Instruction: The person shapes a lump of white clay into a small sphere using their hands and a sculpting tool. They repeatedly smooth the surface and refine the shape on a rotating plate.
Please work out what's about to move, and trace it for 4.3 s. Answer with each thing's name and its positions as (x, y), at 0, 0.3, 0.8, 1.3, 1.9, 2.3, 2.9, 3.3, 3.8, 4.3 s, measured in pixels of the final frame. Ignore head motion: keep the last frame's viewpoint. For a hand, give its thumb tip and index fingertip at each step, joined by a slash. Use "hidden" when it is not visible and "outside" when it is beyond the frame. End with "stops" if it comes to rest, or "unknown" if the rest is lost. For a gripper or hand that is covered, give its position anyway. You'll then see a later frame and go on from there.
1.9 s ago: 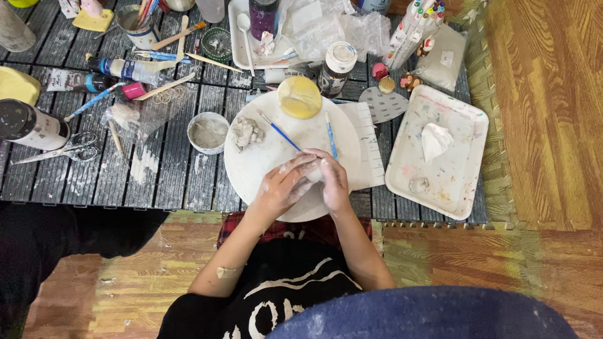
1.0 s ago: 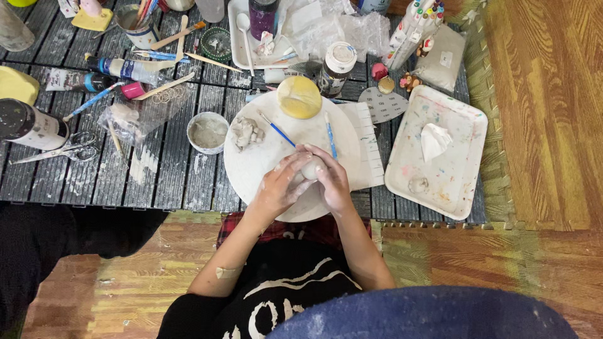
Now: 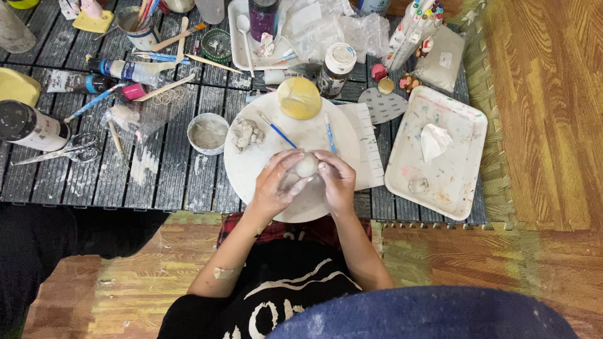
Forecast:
small white clay ball: (306, 167) (295, 160) (289, 162) (291, 162) (288, 159) (295, 165) (298, 169) (302, 168) (293, 166) (289, 160)
left hand: (309, 178)/(300, 154) (302, 171)/(288, 148) (294, 166)/(289, 144) (295, 168)/(287, 148) (299, 173)/(285, 149) (307, 177)/(298, 153) (306, 180)/(299, 155) (307, 180)/(304, 159) (306, 175)/(294, 150) (301, 168)/(282, 141)
right hand: (320, 163)/(317, 154) (323, 162)/(320, 164) (315, 162)/(308, 153) (322, 170)/(317, 169) (302, 159)/(293, 137) (308, 151)/(291, 140) (302, 165)/(297, 142) (314, 153)/(300, 141) (315, 155)/(314, 143) (316, 153)/(312, 141)

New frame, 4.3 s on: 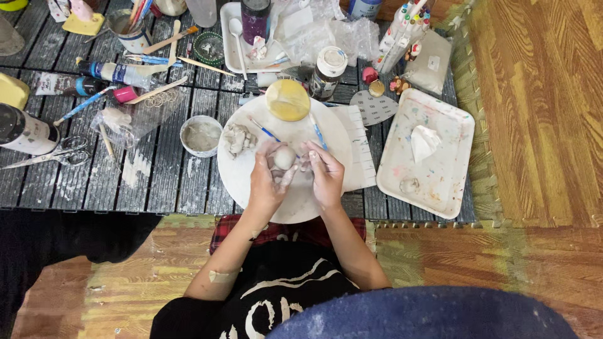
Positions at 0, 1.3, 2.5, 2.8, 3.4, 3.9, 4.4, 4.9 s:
small white clay ball: (285, 158) (299, 167) (305, 164) (306, 165) (310, 166) (304, 167) (305, 168) (288, 161)
left hand: (297, 166)/(278, 140) (305, 179)/(297, 148) (304, 178)/(305, 157) (306, 179)/(304, 154) (307, 181)/(305, 158) (305, 178)/(300, 153) (307, 181)/(301, 150) (295, 172)/(287, 146)
right hand: (311, 152)/(307, 140) (313, 162)/(297, 140) (308, 167)/(303, 146) (321, 162)/(302, 146) (301, 178)/(302, 150) (311, 167)/(305, 142) (317, 162)/(306, 146) (322, 156)/(329, 151)

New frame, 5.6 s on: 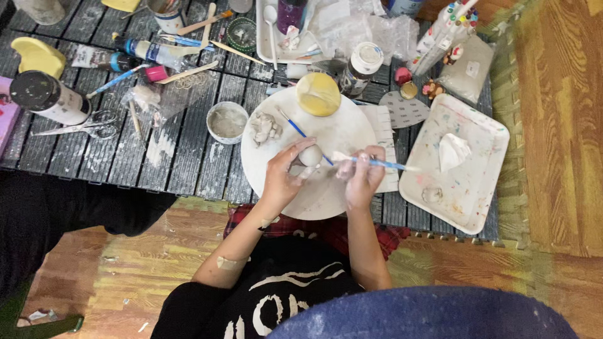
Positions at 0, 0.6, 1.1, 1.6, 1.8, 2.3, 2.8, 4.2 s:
light blue sculpting tool with white tips: (377, 163) (364, 160) (361, 157) (360, 160) (376, 156) (360, 167) (358, 175) (316, 154)
right hand: (358, 152)/(357, 153) (354, 153)/(349, 153) (346, 152)/(342, 154) (344, 155)/(342, 155) (362, 151)/(359, 150) (346, 157)/(349, 153) (338, 162)/(336, 158) (331, 157)/(325, 141)

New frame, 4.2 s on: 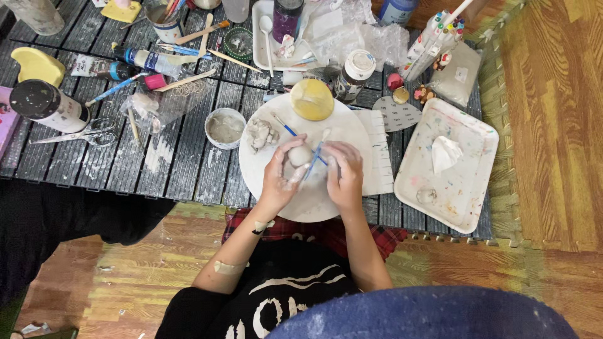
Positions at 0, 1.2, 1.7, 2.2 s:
small white clay ball: (300, 155) (291, 154) (291, 154) (271, 150)
light blue sculpting tool with white tips: (315, 158) (358, 160) (345, 191) (335, 173)
left hand: (308, 167)/(301, 143) (303, 164)/(294, 141) (303, 166)/(294, 142) (285, 157)/(270, 137)
right hand: (330, 162)/(323, 146) (352, 161)/(367, 161) (339, 182)/(348, 190) (327, 171)/(325, 157)

